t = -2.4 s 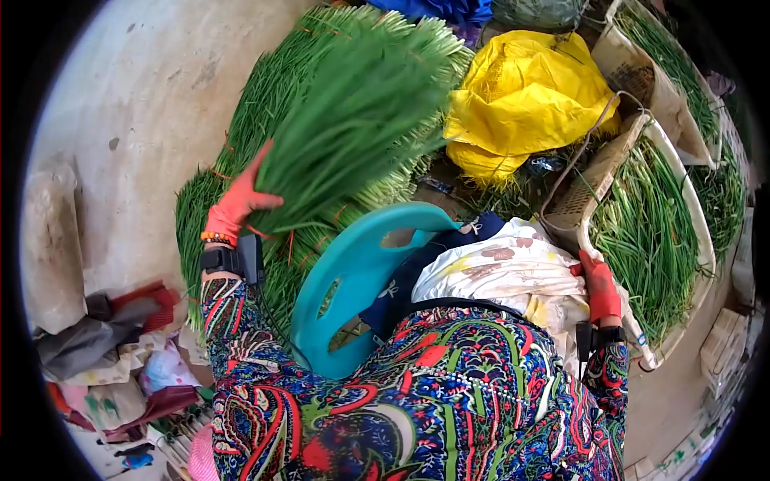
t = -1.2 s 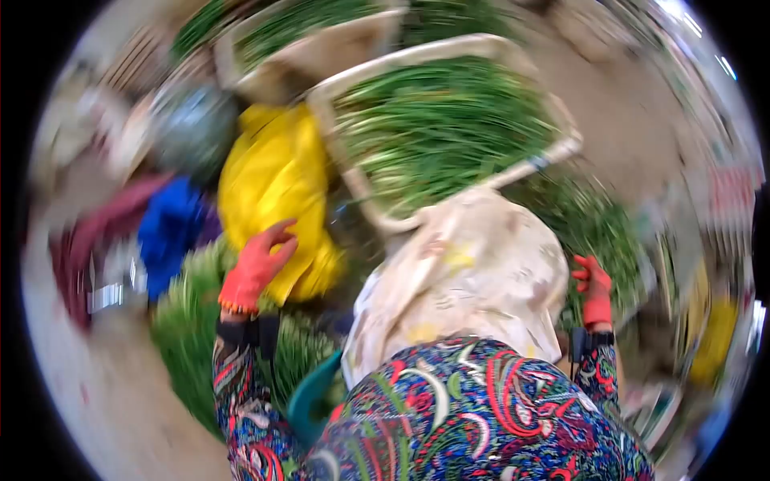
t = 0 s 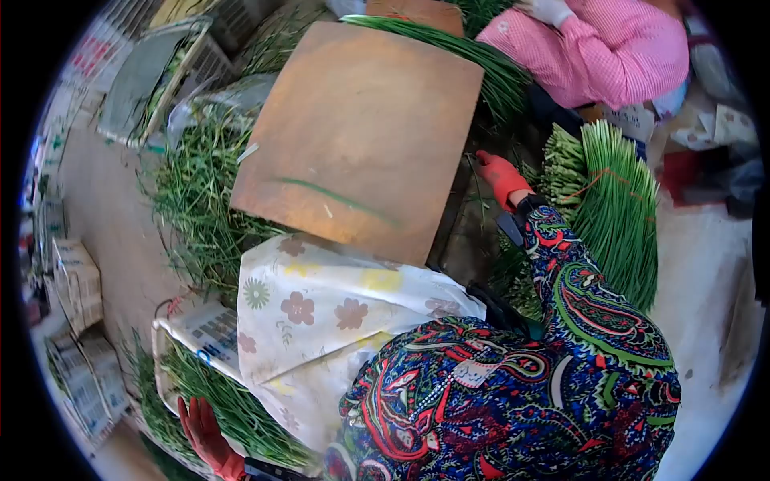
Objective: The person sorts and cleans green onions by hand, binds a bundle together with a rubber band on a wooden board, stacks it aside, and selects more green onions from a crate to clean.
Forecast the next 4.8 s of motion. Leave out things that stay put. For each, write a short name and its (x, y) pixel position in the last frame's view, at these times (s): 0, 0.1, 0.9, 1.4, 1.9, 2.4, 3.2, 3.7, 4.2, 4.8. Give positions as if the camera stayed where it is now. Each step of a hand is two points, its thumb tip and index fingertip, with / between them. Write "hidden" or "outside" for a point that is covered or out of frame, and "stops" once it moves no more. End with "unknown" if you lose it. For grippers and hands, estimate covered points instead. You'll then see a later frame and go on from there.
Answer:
red rubber band: hidden hidden hidden hidden (344, 161) (312, 144) stops
left hand: (184, 420)/(180, 400) (173, 414)/(168, 392) (162, 406)/(158, 383) (179, 405)/(174, 390) (194, 394)/(189, 379) (226, 438)/(221, 426) (301, 479)/(296, 474) (311, 471)/(318, 476) (310, 473)/(316, 479) (316, 473)/(318, 473)
right hand: (481, 163)/(479, 156) (481, 170)/(478, 168) (449, 176)/(452, 171) (473, 170)/(472, 172) (361, 151)/(355, 140) (381, 43)/(335, 37) (239, 440)/(235, 437) (283, 474)/outside (304, 459)/(295, 468) (297, 468)/(298, 470)

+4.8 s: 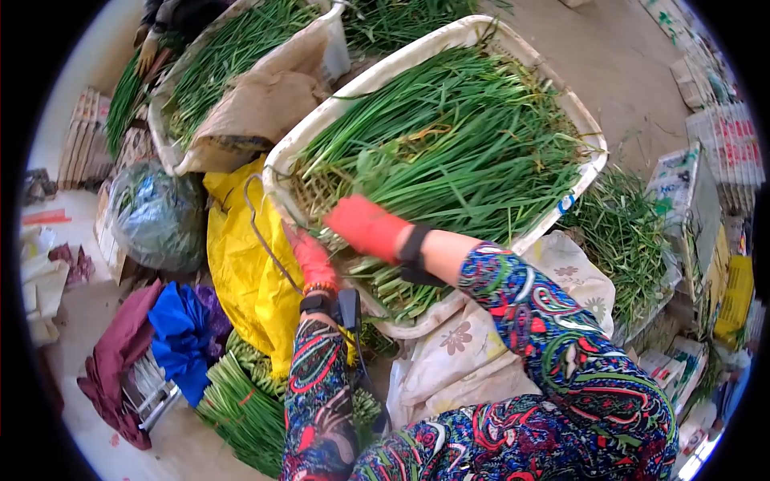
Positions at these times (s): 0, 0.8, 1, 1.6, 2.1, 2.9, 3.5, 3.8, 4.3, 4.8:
loose bunch of green onions: (415, 210) (465, 208) (533, 183) (581, 173) (576, 175) (733, 311) (592, 390) (567, 356) (562, 363) (618, 315)
left hand: (297, 227)/(287, 219) (436, 232)/(400, 183) (386, 240)/(377, 233) (597, 186)/(586, 128) (469, 234)/(455, 193) (535, 136)/(511, 92) (573, 336)/(557, 318) (492, 334)/(487, 335) (507, 341)/(507, 329) (629, 300)/(644, 266)
right hand: (345, 229)/(337, 223) (465, 199)/(471, 153) (542, 166)/(562, 127) (584, 193)/(630, 121) (640, 171)/(642, 147) unknown

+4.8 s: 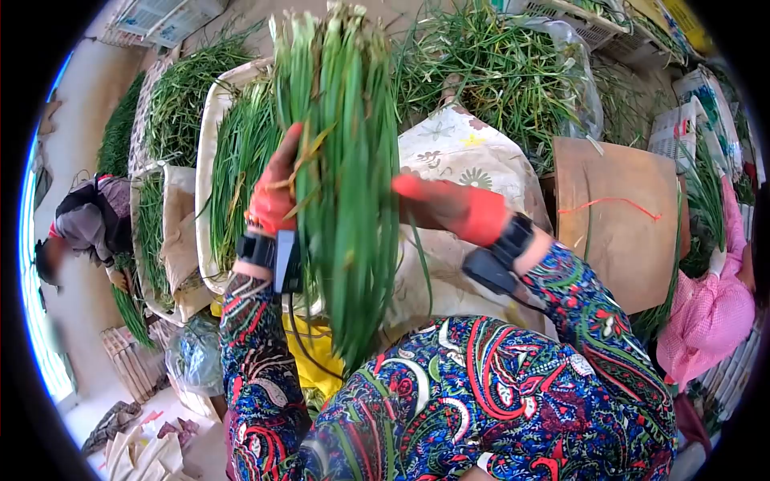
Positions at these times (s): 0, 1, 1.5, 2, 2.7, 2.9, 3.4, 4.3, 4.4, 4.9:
loose bunch of green onions: (340, 174) (371, 173) (356, 217) (364, 225) (365, 220) (365, 221) (369, 217) (364, 226) (367, 221) (370, 224)
left hand: (300, 165)/(294, 123) (350, 310)/(351, 290) (337, 327)/(340, 327) (351, 330)/(353, 323) (353, 328)/(354, 326) (355, 328)/(356, 327) (355, 330)/(355, 327) (354, 328)/(354, 327) (357, 328)/(357, 327) (360, 325)/(359, 322)
right hand: (399, 182)/(353, 193) (491, 83)/(446, 69) (499, 28)/(479, 15) (405, 178)/(412, 182) (428, 159)/(430, 144) (414, 199)/(412, 204) (397, 142)/(409, 142) (430, 142)/(419, 118) (407, 162)/(410, 150) (413, 166)/(414, 166)

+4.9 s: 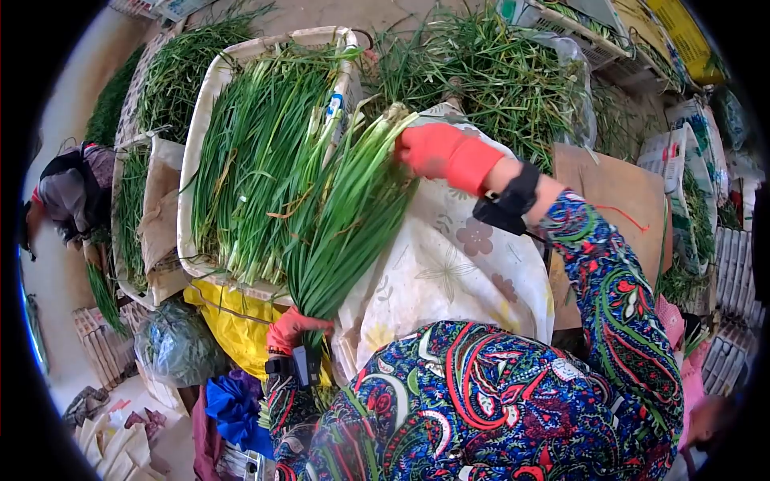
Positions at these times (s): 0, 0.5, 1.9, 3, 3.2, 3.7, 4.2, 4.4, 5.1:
right hand: (403, 160)/(403, 160) (409, 144)/(405, 127) (370, 173)/(373, 182) (405, 121)/(401, 112) (511, 39)/(507, 30) (370, 166)/(371, 156) (437, 80)/(418, 69) (523, 41)/(512, 25) (516, 47)/(484, 39)

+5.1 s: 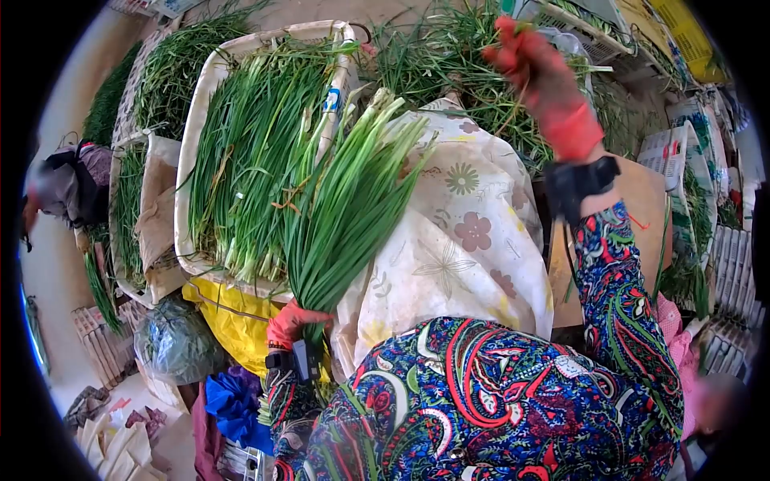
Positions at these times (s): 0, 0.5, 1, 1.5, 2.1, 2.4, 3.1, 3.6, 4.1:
loose bunch of green onions: (349, 207) (354, 208) (345, 220) (353, 220) (344, 219) (311, 187) (327, 204) (340, 199) (337, 207)
left hand: (327, 318)/(328, 310) (327, 318)/(325, 299) (318, 317)/(318, 287) (319, 315)/(321, 288) (292, 307)/(287, 274) (233, 284)/(224, 243) (282, 282)/(267, 254) (295, 290)/(280, 266) (306, 295)/(293, 278)
right hand: (517, 43)/(485, 34) (468, 81)/(460, 82) (369, 128)/(357, 120) (446, 79)/(430, 49) (355, 154)/(343, 144) (484, 58)/(482, 41) (374, 165)/(367, 163) (489, 43)/(494, 29) (379, 195)/(379, 205)

